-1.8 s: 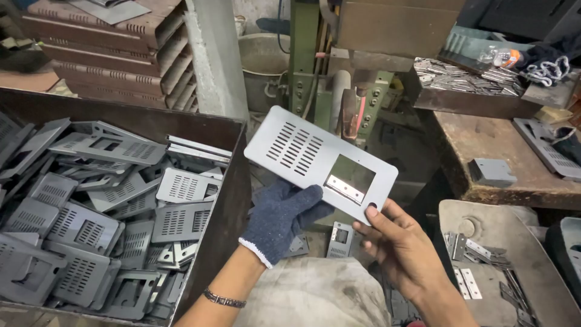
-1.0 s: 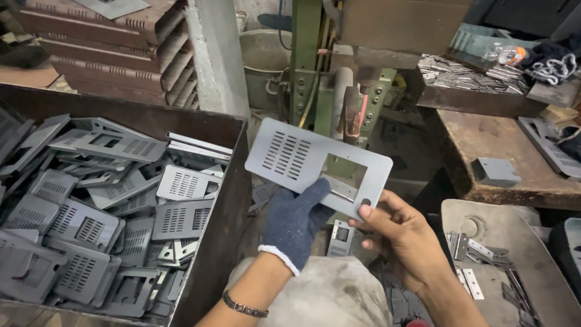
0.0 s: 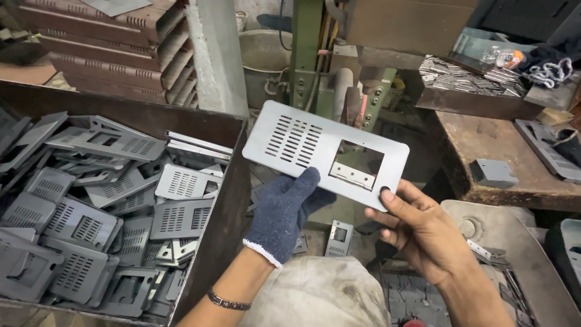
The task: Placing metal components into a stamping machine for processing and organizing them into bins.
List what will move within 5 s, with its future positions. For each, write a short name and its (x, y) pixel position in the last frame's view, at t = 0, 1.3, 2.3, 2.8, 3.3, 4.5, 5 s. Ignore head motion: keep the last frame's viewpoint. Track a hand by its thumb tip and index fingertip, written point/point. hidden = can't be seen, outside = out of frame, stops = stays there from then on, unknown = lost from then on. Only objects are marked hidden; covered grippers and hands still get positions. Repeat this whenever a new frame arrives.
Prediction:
grey vented metal panel: (325, 155) (348, 92) (360, 99) (354, 102) (341, 90) (301, 233) (309, 237)
small metal hinge: (352, 175) (367, 106) (378, 113) (376, 115) (351, 100) hidden hidden
left hand: (312, 173)/(320, 169) (333, 94)/(334, 96) (323, 88)/(327, 91) (324, 89)/(330, 97) (310, 84)/(313, 92) (258, 195)/(267, 176) unknown
right hand: (389, 195)/(378, 183) (405, 116)/(404, 119) (415, 128)/(415, 132) (409, 131)/(405, 133) (384, 115)/(383, 120) (509, 183)/(530, 189) (476, 176)/(511, 177)

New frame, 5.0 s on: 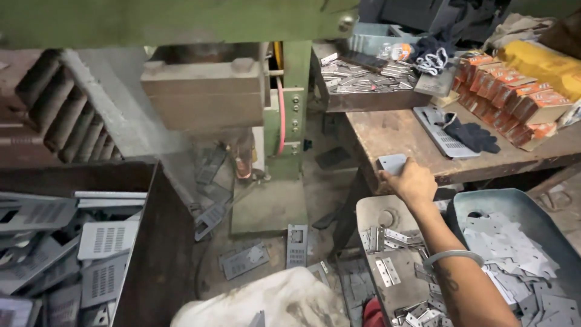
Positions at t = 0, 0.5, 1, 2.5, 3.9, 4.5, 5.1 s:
grey vented metal panel: (222, 285) (232, 284) (248, 248) (265, 248) (276, 211) (269, 167) (270, 162)
small metal hinge: hidden (208, 304) (217, 264) (236, 254) (243, 216) (231, 164) (236, 160)
small grey metal cover plate: (393, 163) (343, 175) (223, 282) (244, 275) (248, 243) (248, 180) (249, 174)
right hand: (381, 174)/(409, 168) (346, 195)/(369, 168) (240, 304)/(270, 251) (279, 264)/(283, 258) (296, 226)/(301, 214) (287, 162)/(288, 159) (286, 158)/(289, 155)

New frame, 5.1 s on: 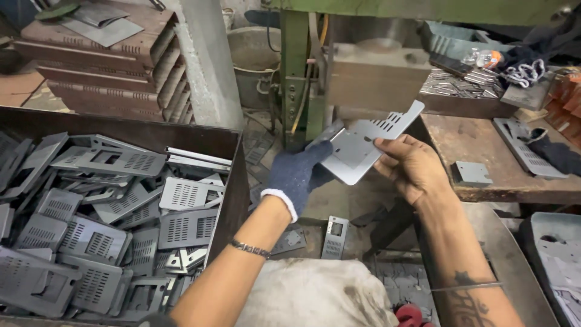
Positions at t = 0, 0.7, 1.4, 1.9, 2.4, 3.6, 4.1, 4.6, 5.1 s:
grey vented metal panel: (366, 142) (369, 139) (371, 133) (378, 135) (378, 137) hidden hidden hidden hidden
small grey metal cover plate: (352, 148) (356, 144) (356, 141) (362, 141) (364, 144) hidden hidden hidden hidden
grey vented metal panel: (188, 228) (188, 228) (188, 228) (188, 228) (188, 228) (188, 228) (189, 225) (185, 229) (132, 196)
left hand: (326, 146)/(327, 141) (322, 145)/(324, 142) (320, 144)/(322, 141) (325, 139)/(328, 136) (325, 140)/(329, 136) (203, 247)/(197, 237) (205, 237)/(203, 235) (177, 236)/(172, 222) (154, 215)/(154, 204)
right hand: (381, 141)/(383, 138) (385, 136)/(386, 133) (386, 136)/(388, 132) (392, 133)/(395, 130) (394, 136)/(397, 130) unknown

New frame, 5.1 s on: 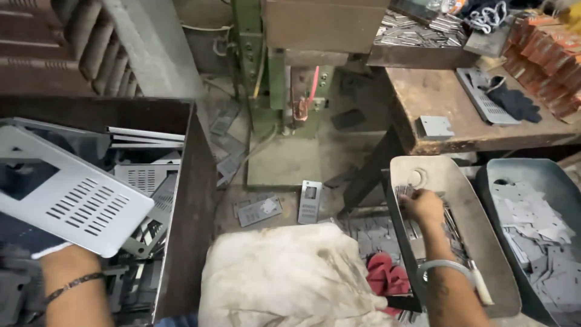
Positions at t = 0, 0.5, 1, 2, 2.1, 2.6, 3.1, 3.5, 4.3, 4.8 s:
grey vented metal panel: (62, 193) (279, 211) (296, 209) (287, 176) (281, 171) (281, 168) (275, 165) (274, 166) (266, 133) (268, 121)
small metal hinge: (405, 193) (353, 179) (299, 177) (319, 176) (316, 176) (310, 183) (308, 179) (308, 177) (302, 140) (304, 132)
left hand: (98, 209)/(96, 198) (285, 177)/(274, 157) (313, 187)/(285, 152) (319, 226)/(315, 215) (294, 202)/(300, 194) (281, 196)/(288, 190) (273, 192)/(279, 189) (274, 193)/(279, 188) (259, 153)/(262, 150) (268, 146)/(271, 138)
right hand: (403, 200)/(415, 201) (353, 178)/(358, 174) (312, 190)/(309, 184) (335, 184)/(325, 182) (333, 186)/(323, 181) (328, 179)/(319, 179) (340, 190)/(336, 185) (341, 187)/(337, 183) (344, 145)/(344, 148) (342, 139)/(342, 140)

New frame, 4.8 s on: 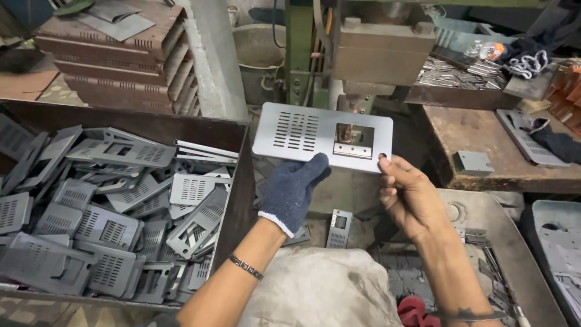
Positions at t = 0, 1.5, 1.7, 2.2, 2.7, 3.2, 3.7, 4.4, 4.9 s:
grey vented metal panel: (323, 137) (328, 107) (334, 106) (327, 111) (333, 109) (329, 110) (320, 108) (303, 111) (308, 265)
small metal hinge: (352, 151) (354, 114) (357, 115) (355, 117) (361, 115) (354, 114) (347, 113) hidden hidden
left hand: (319, 159)/(322, 153) (298, 111)/(298, 113) (302, 108)/(301, 110) (301, 118)/(299, 119) (308, 118)/(307, 119) (305, 118)/(303, 114) (296, 116)/(297, 113) (288, 119)/(290, 115) (288, 251)/(290, 249)
right hand: (386, 161)/(385, 162) (386, 123)/(386, 124) (388, 125)/(387, 127) (388, 123)/(389, 127) (394, 119)/(393, 121) (392, 119)/(393, 122) (380, 120)/(382, 122) (414, 145)/(416, 151) (462, 170)/(500, 168)

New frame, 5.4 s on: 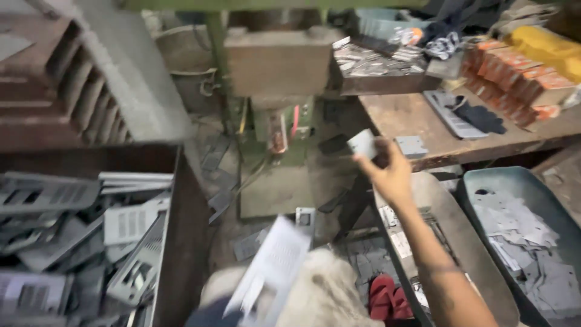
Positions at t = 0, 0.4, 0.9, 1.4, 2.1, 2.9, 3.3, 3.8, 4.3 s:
grey vented metal panel: (268, 276) (282, 204) (293, 213) (293, 212) (292, 207) (295, 207) stops
small metal hinge: (249, 298) (262, 218) (269, 231) (267, 224) (268, 220) stops
small grey metal cover plate: (363, 144) (256, 245) (265, 259) (259, 254) (257, 251) (259, 251) (261, 250) stops
left hand: (243, 270)/(252, 259) (254, 238)/(266, 227) (263, 247)/(273, 233) (260, 244)/(265, 231) (261, 240)/(267, 232) (256, 236)/(268, 230) (263, 242)/(271, 231) stops
right hand: (357, 160)/(377, 141) (279, 244)/(289, 199) (306, 221)/(306, 213) (304, 223)/(305, 217) (306, 217)/(305, 213) (308, 215)/(307, 213) stops

